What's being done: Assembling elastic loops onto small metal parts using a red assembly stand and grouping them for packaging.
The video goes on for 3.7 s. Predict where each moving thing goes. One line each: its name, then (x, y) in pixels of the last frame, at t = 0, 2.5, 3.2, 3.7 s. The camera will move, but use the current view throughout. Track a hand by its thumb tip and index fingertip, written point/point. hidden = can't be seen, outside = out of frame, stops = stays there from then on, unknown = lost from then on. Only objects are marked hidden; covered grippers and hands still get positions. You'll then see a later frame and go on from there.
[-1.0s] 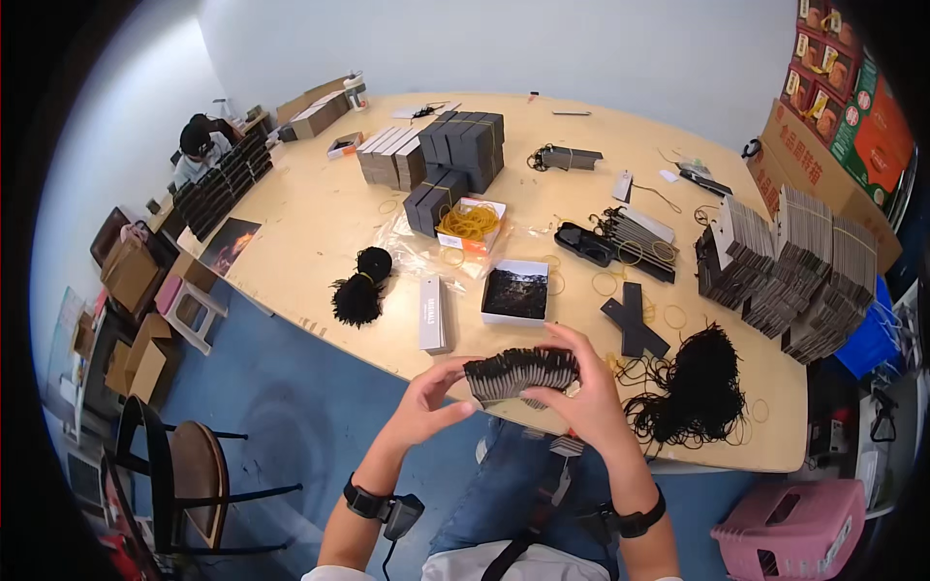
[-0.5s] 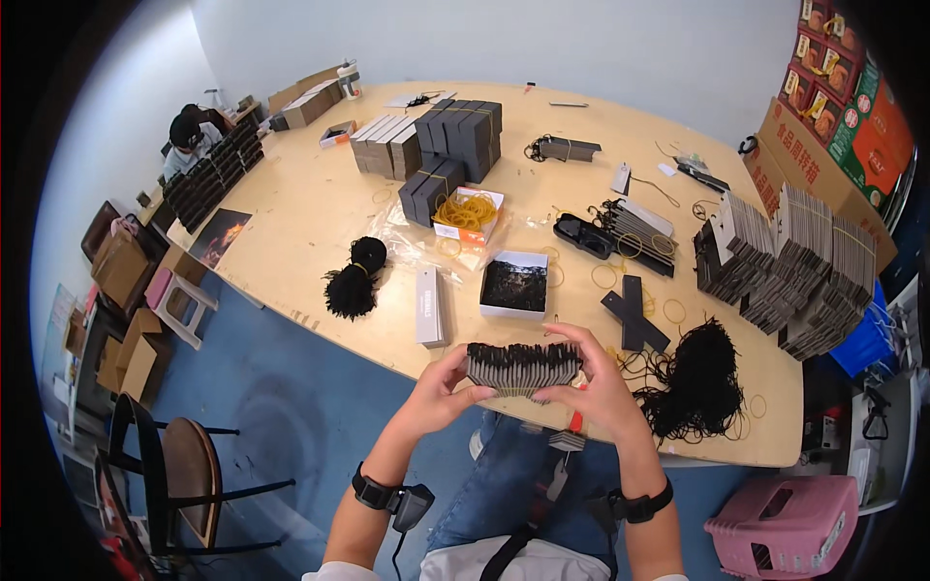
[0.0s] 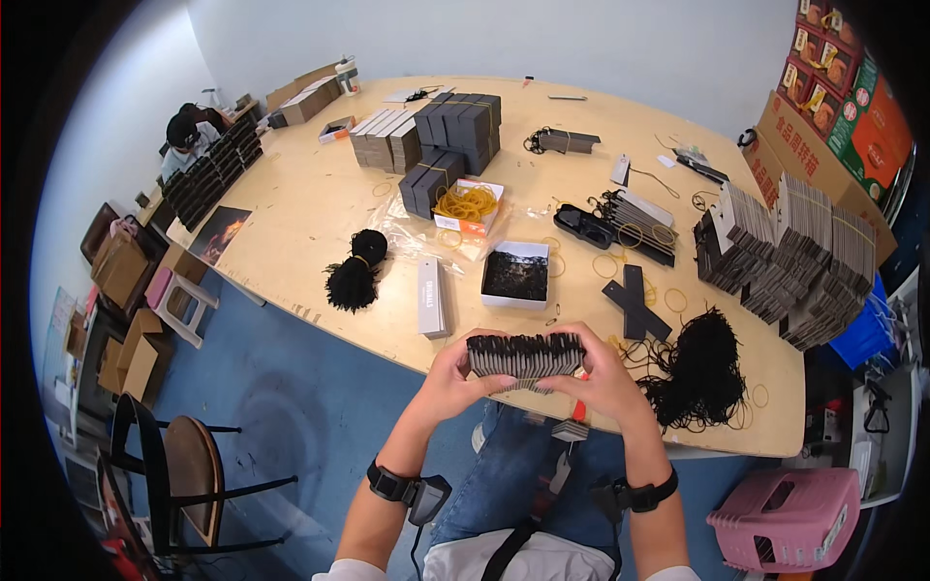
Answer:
banded bundle of gray tags: (525, 357) (735, 182) (744, 196) (750, 203)
left hand: (512, 385)/(509, 337) (548, 358)/(547, 331) (547, 361)/(550, 341) (547, 362)/(550, 342)
right hand: (540, 384)/(548, 336) (725, 223)/(767, 184) (740, 202)/(763, 197) (718, 255)/(722, 254)

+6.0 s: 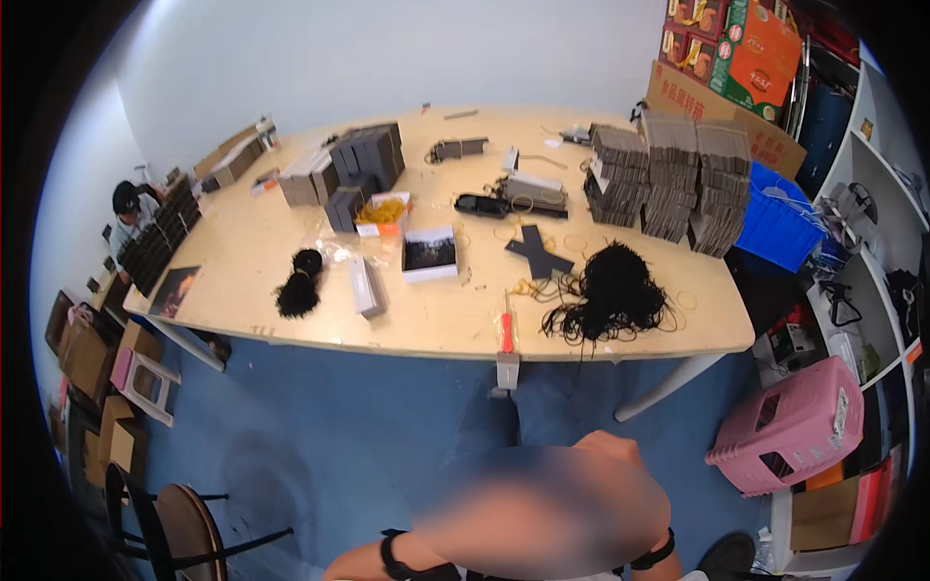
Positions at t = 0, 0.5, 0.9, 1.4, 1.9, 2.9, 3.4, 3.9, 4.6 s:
black elastic cord loop: hidden hidden hidden hidden hidden hidden (591, 362) (536, 325) (637, 260)
left hand: (555, 526)/(572, 518) (341, 518)/(367, 527) (435, 556)/(472, 555) (460, 460)/(487, 453) (394, 465)/(416, 450) (511, 437)/(509, 433) (480, 386)/(483, 376) (476, 302)/(472, 293) (507, 350)/(505, 346)
right hand: (554, 469)/(566, 456) outside/(434, 547) (447, 577)/(441, 538) (441, 562)/(437, 525) (436, 554)/(442, 521) (600, 394)/(597, 387) (589, 371)/(582, 367) (535, 327)/(536, 324) (643, 258)/(639, 253)

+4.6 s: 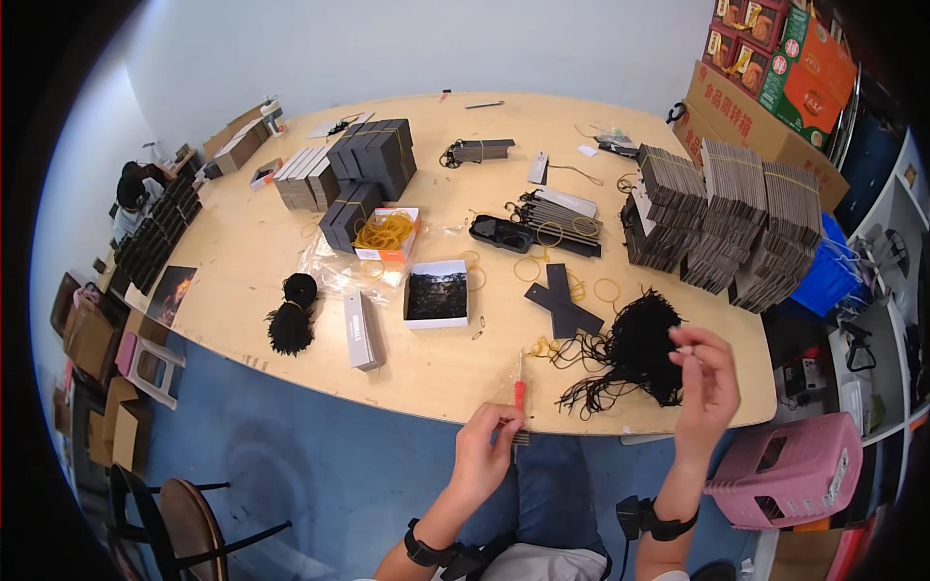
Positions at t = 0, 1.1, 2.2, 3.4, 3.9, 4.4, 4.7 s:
black elastic cord loop: (680, 357) (553, 445) (551, 452) (459, 419) (576, 432) (561, 480) (565, 488)
small black safety pin: hidden hidden (545, 450) (429, 401) hidden hidden hidden
left hand: (516, 421)/(515, 417) (540, 450)/(536, 438) (541, 455)/(539, 446) (429, 404)/(426, 402) (539, 481)/(541, 476) (546, 479)/(549, 471) (554, 497)/(562, 493)
right hand: (688, 356)/(684, 350) (557, 446)/(558, 445) (552, 459)/(551, 446) (630, 494)/(621, 489) (583, 448)/(595, 445) (562, 490)/(568, 478) (570, 478)/(565, 468)

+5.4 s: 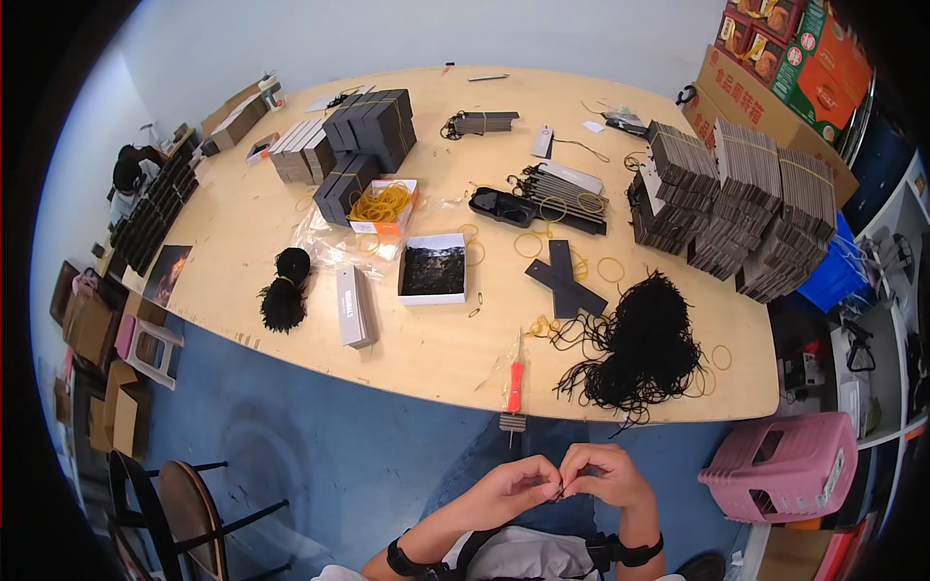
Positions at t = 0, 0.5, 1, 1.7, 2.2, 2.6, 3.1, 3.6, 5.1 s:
black elastic cord loop: (559, 492) (562, 493) (563, 496) (555, 478) (551, 472) (543, 470) (534, 483) (538, 477) (520, 456)
left hand: (552, 486)/(556, 488) (555, 489)/(559, 491) (556, 494)/(562, 496) (544, 474)/(549, 474) (542, 480)/(547, 464) (523, 467)/(528, 471) (539, 486)/(541, 480) (530, 480)/(538, 477) (519, 459)/(519, 455)
right hand: (559, 491)/(567, 484) (562, 490)/(566, 481) (562, 493)/(562, 483) (567, 468)/(567, 466) (568, 468)/(571, 464) (558, 469)/(560, 466) (553, 474)/(555, 471) (544, 477)/(549, 472) (531, 461)/(539, 454)

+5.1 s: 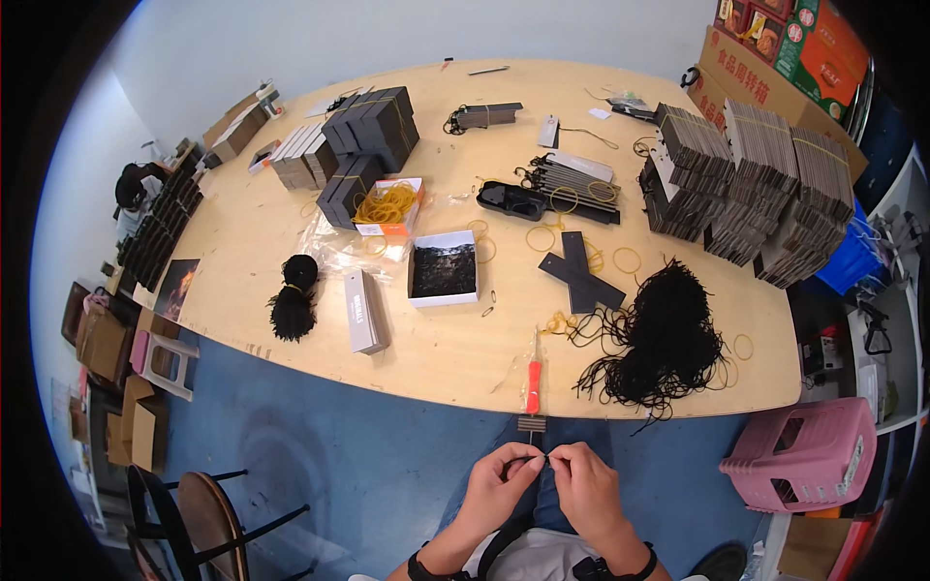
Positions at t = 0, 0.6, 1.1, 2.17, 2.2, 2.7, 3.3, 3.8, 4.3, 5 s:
black elastic cord loop: (541, 458) (545, 456) (550, 458) (552, 460) (552, 460) (559, 468) (557, 466) (559, 467) (562, 474) (565, 485)
left hand: (539, 461)/(539, 457) (545, 458)/(548, 456) (548, 459)/(549, 454) (553, 464)/(555, 458) (552, 464)/(555, 459) (556, 473)/(558, 466) (558, 473)/(560, 466) (562, 472)/(560, 464) (566, 484)/(562, 475) (575, 494)/(570, 486)
right hand: (551, 463)/(560, 455) (555, 463)/(558, 455) (570, 463)/(566, 454) (571, 463)/(574, 459) (573, 463)/(575, 460) (581, 473)/(584, 471) (575, 471)/(578, 465) (580, 471)/(583, 469) (580, 477)/(582, 474) (584, 490)/(589, 491)

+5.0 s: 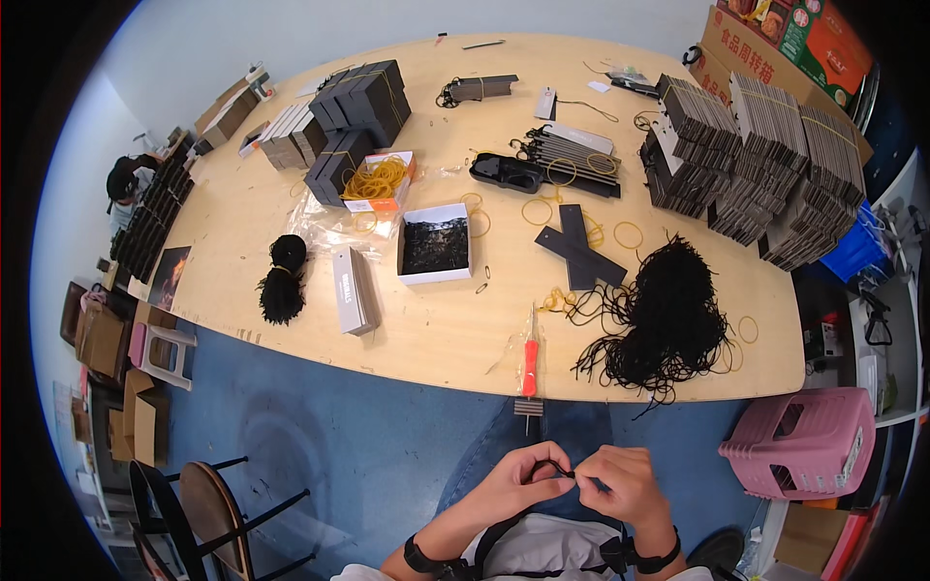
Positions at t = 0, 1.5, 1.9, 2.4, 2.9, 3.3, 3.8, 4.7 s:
left hand: (574, 482)/(569, 473) (568, 467)/(570, 459) (567, 464)/(569, 457) (565, 464)/(565, 455) (561, 477)/(568, 474) (559, 483)/(560, 481) (554, 474)/(558, 471) (550, 464)/(552, 456)
right hand: (583, 477)/(588, 479) (580, 466)/(586, 462) (580, 466)/(585, 458) (581, 467)/(587, 463) (585, 478)/(587, 475) (576, 477)/(580, 477) (574, 477)/(577, 471) (567, 472)/(571, 463)

